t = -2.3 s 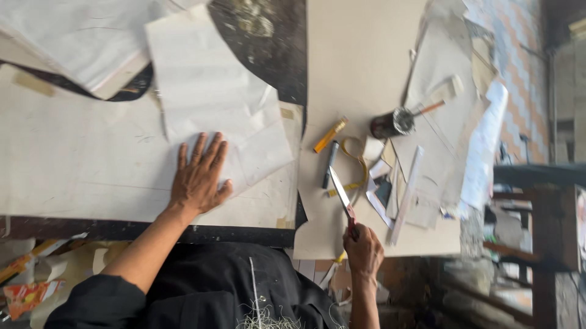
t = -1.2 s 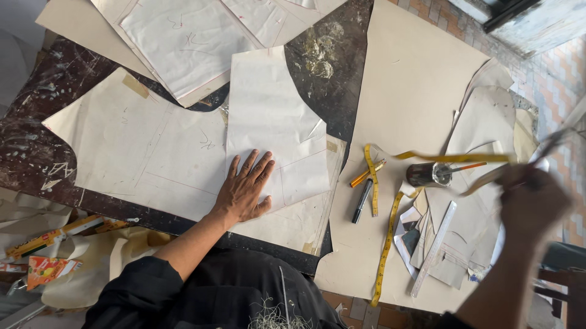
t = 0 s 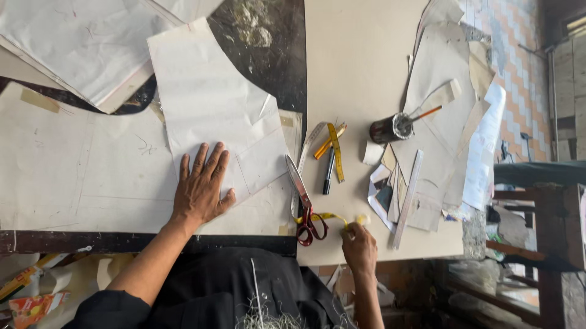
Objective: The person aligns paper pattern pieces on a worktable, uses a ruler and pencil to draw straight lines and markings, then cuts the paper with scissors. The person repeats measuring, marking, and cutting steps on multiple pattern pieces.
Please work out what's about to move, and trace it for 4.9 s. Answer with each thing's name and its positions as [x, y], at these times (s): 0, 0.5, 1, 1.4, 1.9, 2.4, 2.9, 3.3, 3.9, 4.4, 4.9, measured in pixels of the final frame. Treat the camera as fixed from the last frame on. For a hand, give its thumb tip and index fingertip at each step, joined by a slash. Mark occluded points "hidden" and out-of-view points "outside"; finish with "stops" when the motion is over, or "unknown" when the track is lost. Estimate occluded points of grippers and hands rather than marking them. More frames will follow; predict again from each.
yellow tape measure: [316, 217] [286, 128] stops
bunch of yellow pencils: [330, 141] [330, 141] [351, 108] [289, 147] [258, 154] [252, 174] [237, 209] [208, 192] [148, 168] [291, 141] [290, 154]
large white paper pattern piece: [218, 114] [211, 115] [208, 125] [205, 122] [206, 120] [207, 120] [204, 122] [206, 124] [212, 118] stops
left hand: [231, 192]/[225, 154] [229, 190]/[219, 152] [219, 196]/[211, 155] [222, 196]/[212, 158] [222, 197]/[213, 157] [222, 194]/[212, 155] [219, 197]/[210, 157] [219, 202]/[213, 166] [221, 202]/[214, 191] [219, 201]/[217, 166] [220, 201]/[219, 167]
right hand: [345, 235]/[348, 231] [408, 106]/[403, 99] [362, 120]/[362, 119] [281, 146]/[277, 144] [255, 143]/[251, 142] [248, 163]/[246, 157] [238, 188]/[242, 179] [225, 170]/[225, 162] [178, 156]/[180, 148] [303, 124]/[302, 120] [292, 142]/[292, 136]

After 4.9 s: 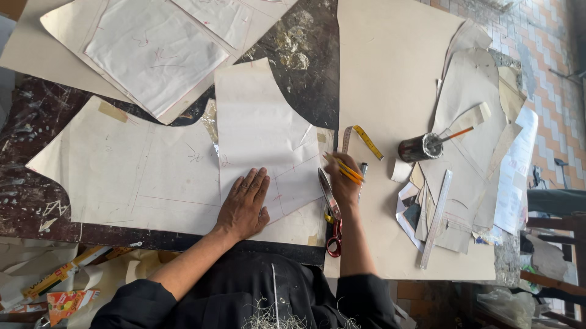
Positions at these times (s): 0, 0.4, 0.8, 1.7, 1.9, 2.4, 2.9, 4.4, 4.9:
red-handled scissors: [334, 214] [334, 214] [334, 214] [338, 213] [347, 220] [351, 230] [301, 252] [290, 229] [286, 222]
bunch of yellow pencils: [345, 168] [336, 154] [355, 154] [337, 168] stops
left hand: [263, 211]/[265, 179] [263, 210]/[264, 179] [261, 208]/[263, 175] [271, 216]/[272, 198] [267, 209]/[269, 192] [266, 208]/[272, 191] [273, 206]/[269, 176] stops
right hand: [333, 161]/[333, 156] [322, 148]/[322, 144] [344, 148]/[350, 140] [342, 247]/[352, 234] [351, 250]/[357, 246] [350, 264]/[344, 253] [309, 274]/[322, 287] [292, 242]/[303, 256] [288, 235]/[298, 247]

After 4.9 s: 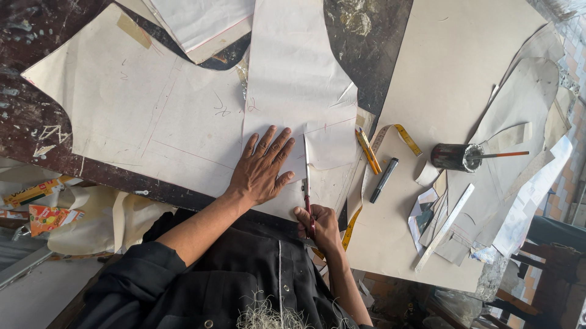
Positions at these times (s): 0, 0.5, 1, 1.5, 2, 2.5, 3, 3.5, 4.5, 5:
red-handled scissors: [307, 196] [324, 263] [301, 240] [289, 235] [285, 232] [276, 223] [267, 213] [261, 212] [420, 233] [420, 233]
large white paper pattern piece: [296, 90] [290, 121] [280, 122] [285, 118] [283, 116] [276, 119] [268, 123] [260, 123] [304, 139] [341, 131]
left hand: [291, 172]/[291, 140] [222, 130]/[233, 133] [253, 154]/[262, 126] [253, 153]/[262, 127] [251, 152]/[261, 126] [238, 151]/[252, 117] [231, 157]/[236, 107] [229, 155]/[236, 108] [266, 162]/[272, 143] [261, 175]/[266, 142]
right hand: [295, 206]/[301, 221] [335, 283]/[336, 289] [314, 246]/[318, 253] [297, 243]/[306, 243] [297, 239]/[307, 243] [286, 224]/[298, 229] [280, 213]/[295, 222] [272, 211]/[288, 219] [358, 186]/[356, 185] [361, 154]/[365, 153]

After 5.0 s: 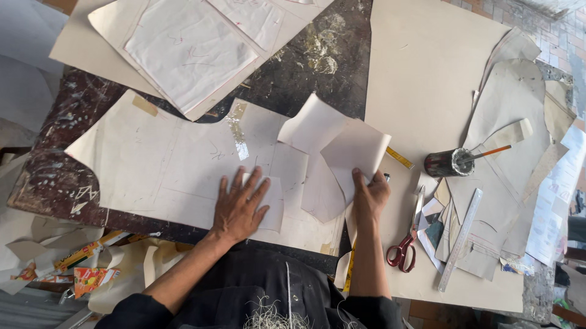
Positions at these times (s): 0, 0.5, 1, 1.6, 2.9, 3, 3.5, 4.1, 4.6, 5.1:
large white paper pattern piece: [334, 154] [342, 203] [295, 190] [277, 178] [292, 183] [278, 188] [270, 187] [270, 191] [252, 185] [232, 181]
small white paper offcut: [264, 203] [282, 114] [295, 87] stops
dark glue can: [449, 164] [449, 164] [449, 164] [449, 164] [449, 164] [449, 164] [449, 164] [449, 164] [444, 145] [344, 143]
orange-handled glue brush: [488, 153] [488, 153] [488, 153] [488, 153] [488, 153] [488, 153] [488, 153] [488, 153] [488, 153] [365, 142]
left hand: [268, 208]/[267, 178] [280, 117]/[274, 78] [266, 173]/[257, 136] [215, 151]/[210, 142] [251, 193]/[244, 166] [229, 185]/[222, 165] [224, 169]/[210, 157] [226, 173]/[223, 154] [257, 217]/[262, 217] [345, 160]/[333, 120]
right hand: [357, 171]/[361, 169] [362, 225]/[361, 217] [299, 220]/[336, 192] [336, 199]/[341, 209] [355, 194]/[360, 187] [339, 215]/[346, 211] [321, 231]/[356, 214] [392, 214]/[402, 212] [424, 153]/[463, 142] [359, 132]/[362, 132]

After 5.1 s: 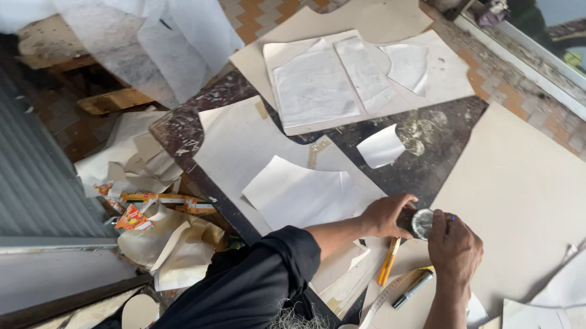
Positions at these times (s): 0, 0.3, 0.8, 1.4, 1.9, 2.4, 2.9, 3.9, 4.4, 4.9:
large white paper pattern piece: [307, 196] [307, 196] [303, 209] [317, 107] [310, 192] [307, 192] [316, 216] [324, 222] [313, 193] [208, 104]
dark glue can: [417, 222] [420, 224] [449, 245] stops
orange-handled glue brush: [444, 218] [450, 226] [488, 311] outside outside outside [382, 283] [339, 250] [402, 296] [302, 190]
left hand: [409, 240]/[415, 200] [408, 242]/[416, 209] [359, 218]/[376, 190] [299, 141]/[295, 137] [344, 252]/[362, 233] [359, 242]/[358, 215] [345, 237]/[357, 219] [286, 188]/[286, 169] [268, 165]/[264, 158] [166, 134]/[161, 120]
right hand: [437, 218]/[439, 220] [452, 224]/[444, 225] [498, 325]/[481, 313] outside outside outside [386, 289]/[379, 290] [356, 244]/[349, 250] [408, 297]/[398, 300] [310, 212]/[306, 202]

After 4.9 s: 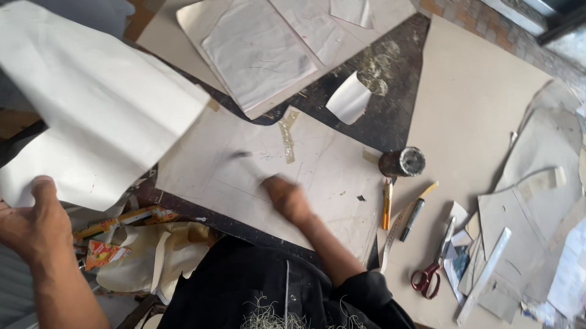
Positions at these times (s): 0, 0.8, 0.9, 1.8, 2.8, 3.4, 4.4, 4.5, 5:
large white paper pattern piece: [92, 110] [142, 107] [156, 108] [305, 205] [309, 209] [310, 212] [313, 211] [311, 209] [312, 206]
orange-handled glue brush: [256, 172] [387, 253] [360, 260] [440, 185] stops
left hand: [47, 185]/[28, 169] [91, 164]/[95, 163] [125, 153]/[125, 150] [359, 269]/[356, 238] [246, 200]/[238, 178] stops
right hand: [273, 190]/[265, 181] [407, 254]/[397, 256] [379, 257]/[372, 262] [352, 240]/[375, 229] [365, 247]/[388, 238] [364, 247]/[386, 238] [367, 247]/[389, 240] [369, 248]/[390, 242] [372, 246]/[397, 248]

